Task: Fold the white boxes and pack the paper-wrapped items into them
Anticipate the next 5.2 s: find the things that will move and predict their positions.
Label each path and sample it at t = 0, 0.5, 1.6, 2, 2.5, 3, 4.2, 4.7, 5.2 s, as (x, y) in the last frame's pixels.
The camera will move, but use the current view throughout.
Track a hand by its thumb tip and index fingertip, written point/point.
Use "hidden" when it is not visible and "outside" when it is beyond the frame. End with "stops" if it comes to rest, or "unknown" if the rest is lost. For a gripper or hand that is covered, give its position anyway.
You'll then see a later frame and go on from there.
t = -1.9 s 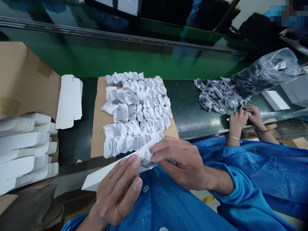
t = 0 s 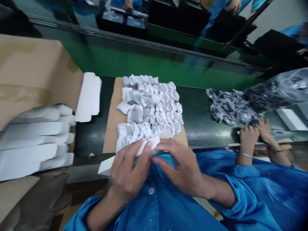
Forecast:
white cardboard box: (132, 154) (212, 119) (234, 123) hidden hidden hidden hidden hidden hidden
white cardboard box: hidden (88, 87) (148, 144) (150, 144) (153, 146) (146, 140) (150, 153) (145, 159) (131, 134)
left hand: (150, 153)/(152, 143) (98, 103)/(87, 93) (130, 138)/(123, 124) (132, 142)/(131, 136) (124, 139)/(126, 129) (156, 142)/(129, 115) (159, 154)/(141, 131) (154, 160)/(144, 130) (137, 146)/(137, 119)
right hand: (154, 154)/(152, 146) (222, 103)/(223, 106) (158, 152)/(156, 148) (158, 153)/(154, 132) (167, 145)/(161, 132) (158, 152)/(159, 124) (155, 140)/(154, 136) (152, 152)/(142, 150) (156, 152)/(147, 136)

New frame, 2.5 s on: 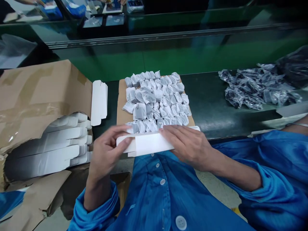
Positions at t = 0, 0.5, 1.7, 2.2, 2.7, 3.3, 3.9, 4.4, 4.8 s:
white cardboard box: (155, 142) (145, 136) (152, 148) (149, 154) (135, 132) (125, 127) (130, 126) (126, 142) (129, 144)
paper-wrapped item: hidden hidden hidden hidden hidden (164, 97) (176, 108) (155, 137) (148, 133)
left hand: (126, 138)/(127, 128) (157, 138)/(126, 115) (163, 149)/(136, 129) (159, 155)/(142, 128) (142, 143)/(130, 118) (133, 135)/(117, 114) (134, 134)/(135, 122) (135, 145)/(152, 146) (136, 146)/(153, 142)
right hand: (169, 140)/(161, 128) (155, 147)/(154, 120) (152, 136)/(152, 132) (152, 148)/(143, 146) (159, 148)/(150, 133) (168, 102)/(157, 100) (172, 114)/(174, 103) (168, 135)/(153, 135) (153, 137)/(141, 130)

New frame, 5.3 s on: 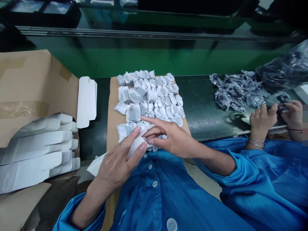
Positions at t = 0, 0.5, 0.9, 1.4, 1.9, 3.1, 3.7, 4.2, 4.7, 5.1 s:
white cardboard box: (123, 153) (216, 100) (203, 119) (203, 119) hidden hidden hidden hidden hidden hidden
white cardboard box: hidden (82, 95) (83, 97) (141, 142) (148, 138) (138, 153) (139, 152) (134, 154) (99, 154) (112, 147)
left hand: (136, 150)/(146, 143) (97, 109)/(83, 97) (88, 107)/(93, 106) (116, 145)/(107, 129) (122, 138)/(123, 135) (145, 145)/(133, 129) (147, 150)/(130, 123) (141, 152)/(129, 129) unknown
right hand: (145, 142)/(133, 122) (219, 84)/(216, 82) (181, 96)/(179, 88) (153, 138)/(148, 136) (155, 143)/(149, 129) (132, 137)/(136, 132) (141, 142)/(136, 141) (137, 153)/(129, 147) (123, 170)/(117, 138) (126, 121)/(121, 123)

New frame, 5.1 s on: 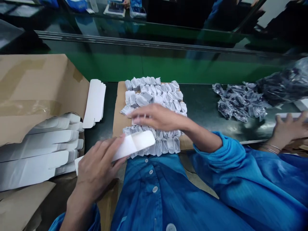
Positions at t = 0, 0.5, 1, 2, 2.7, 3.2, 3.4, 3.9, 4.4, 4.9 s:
white cardboard box: (120, 149) (113, 138) (129, 137) (142, 123) (141, 140) (142, 141) (144, 142) (146, 150) (146, 151) (154, 140)
paper-wrapped item: hidden (143, 108) (160, 101) (190, 74) (170, 138) (161, 133) (166, 134) (173, 149) (163, 147) hidden
left hand: (126, 154)/(125, 137) (120, 149)/(119, 133) (128, 147)/(138, 141) (151, 126)/(166, 122) (144, 145)/(160, 149) (144, 147)/(161, 144) (147, 148)/(163, 145) (158, 156)/(156, 138) (157, 157)/(155, 137) (165, 142)/(155, 114)
right hand: (135, 124)/(129, 126) (148, 114)/(142, 110) (159, 100)/(158, 98) (191, 81)/(189, 71) (181, 137)/(166, 134) (169, 136)/(160, 133) (175, 138)/(165, 133) (174, 171)/(171, 163) (177, 163)/(167, 153) (168, 144)/(148, 133)

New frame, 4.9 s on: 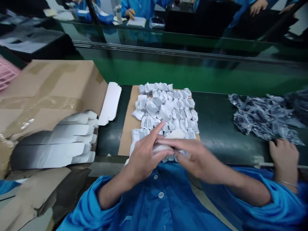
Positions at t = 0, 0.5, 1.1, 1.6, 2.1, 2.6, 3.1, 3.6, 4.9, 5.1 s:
white cardboard box: (161, 144) (220, 130) (234, 135) (234, 135) hidden hidden hidden hidden hidden hidden
white cardboard box: (110, 104) (106, 102) (161, 135) (172, 144) (146, 132) (162, 147) (170, 157) (165, 154) (144, 132) (141, 128)
paper-wrapped item: hidden hidden hidden hidden hidden hidden hidden hidden (162, 110) (180, 122)
left hand: (172, 148)/(165, 119) (114, 103)/(116, 106) (147, 142)/(131, 119) (146, 137)/(146, 134) (160, 139)/(139, 118) (161, 145)/(143, 127) (163, 149)/(159, 136) (163, 149)/(154, 123) (142, 140)/(142, 122) (141, 138)/(138, 116)
right hand: (174, 150)/(156, 137) (226, 104)/(217, 105) (161, 127)/(160, 129) (167, 150)/(163, 133) (162, 149)/(163, 128) (163, 147)/(157, 133) (176, 120)/(170, 127) (162, 140)/(159, 138) (165, 115)/(163, 111) (189, 125)/(176, 121)

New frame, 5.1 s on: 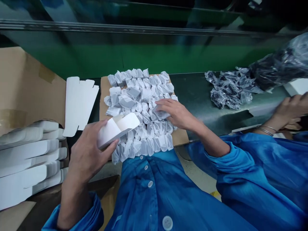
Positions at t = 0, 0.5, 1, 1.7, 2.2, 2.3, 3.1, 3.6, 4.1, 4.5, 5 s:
white cardboard box: (113, 131) (119, 128) (123, 148) (116, 150) (194, 110) (201, 106) (198, 112) (198, 112) hidden hidden hidden
white cardboard box: hidden hidden hidden (62, 104) (62, 104) (63, 101) (129, 147) (135, 151) hidden hidden (131, 182)
paper-wrapped item: (161, 111) (163, 105) (145, 139) hidden hidden hidden hidden hidden hidden hidden hidden
left hand: (119, 140)/(108, 117) (123, 141)/(129, 127) (120, 154)/(145, 149) (124, 148)/(148, 141) (90, 113)/(72, 99) (84, 114)/(78, 107) (110, 138)/(111, 133) (113, 141)/(114, 138) (135, 140)/(97, 122) (137, 157)/(126, 139) (139, 162)/(131, 143)
right hand: (171, 113)/(157, 111) (163, 115)/(163, 100) (153, 136)/(145, 136) (143, 140)/(131, 133) unknown

